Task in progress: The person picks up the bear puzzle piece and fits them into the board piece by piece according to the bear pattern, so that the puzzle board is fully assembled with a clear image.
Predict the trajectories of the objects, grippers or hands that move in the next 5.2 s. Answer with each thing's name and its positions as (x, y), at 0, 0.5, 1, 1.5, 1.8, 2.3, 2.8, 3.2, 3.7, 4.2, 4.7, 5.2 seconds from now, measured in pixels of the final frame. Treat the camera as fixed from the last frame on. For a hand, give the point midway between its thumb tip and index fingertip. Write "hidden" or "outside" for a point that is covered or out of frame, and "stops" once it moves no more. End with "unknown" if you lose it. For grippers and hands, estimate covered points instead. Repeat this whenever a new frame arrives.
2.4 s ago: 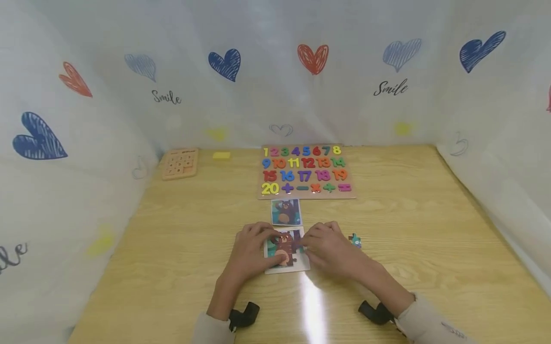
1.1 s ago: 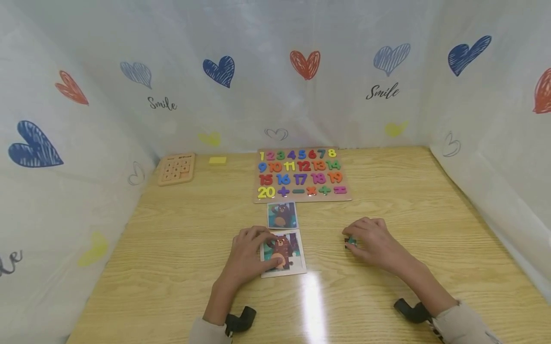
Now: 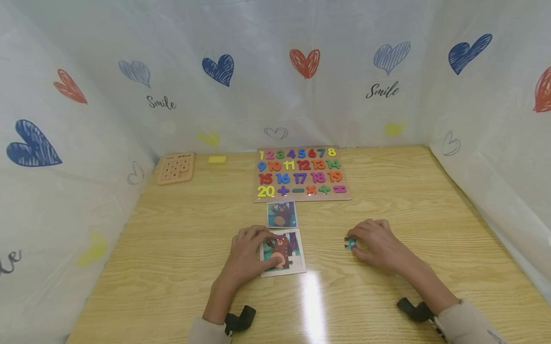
teal and brown jigsaw piece: (351, 244) (349, 244) (347, 244) (346, 244) (345, 244) (343, 245) (340, 246) (339, 247) (337, 248) (332, 248) (329, 248) (326, 249)
right hand: (349, 246) (348, 248) (347, 247) (344, 248) (344, 248) (342, 250) (340, 250) (339, 251) (337, 252) (332, 252) (328, 252) (325, 253)

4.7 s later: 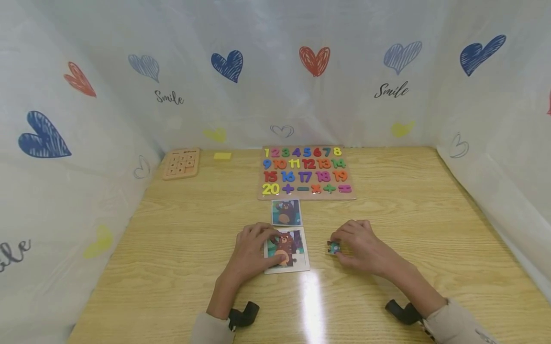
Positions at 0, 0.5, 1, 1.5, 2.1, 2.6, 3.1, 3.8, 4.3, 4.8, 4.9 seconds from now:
teal and brown jigsaw piece: (334, 247) (331, 248) (327, 250) (325, 251) (320, 252) (317, 254) (312, 255) (306, 255) (310, 253) stops
right hand: (333, 251) (330, 252) (327, 253) (324, 255) (319, 256) (315, 256) (311, 258) (306, 259) (305, 257) (310, 254) (309, 254)

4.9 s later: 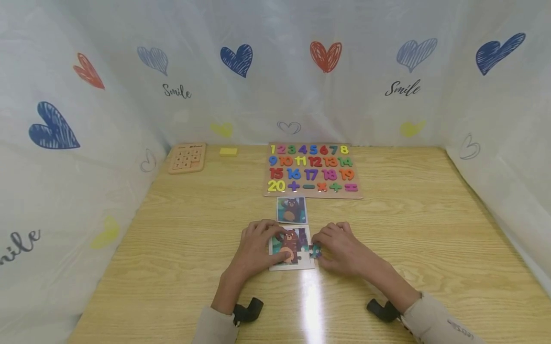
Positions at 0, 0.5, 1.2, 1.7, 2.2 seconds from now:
teal and brown jigsaw piece: (315, 250) (310, 252) (304, 255) stops
right hand: (315, 252) (310, 254) (304, 258) (302, 261) (301, 262)

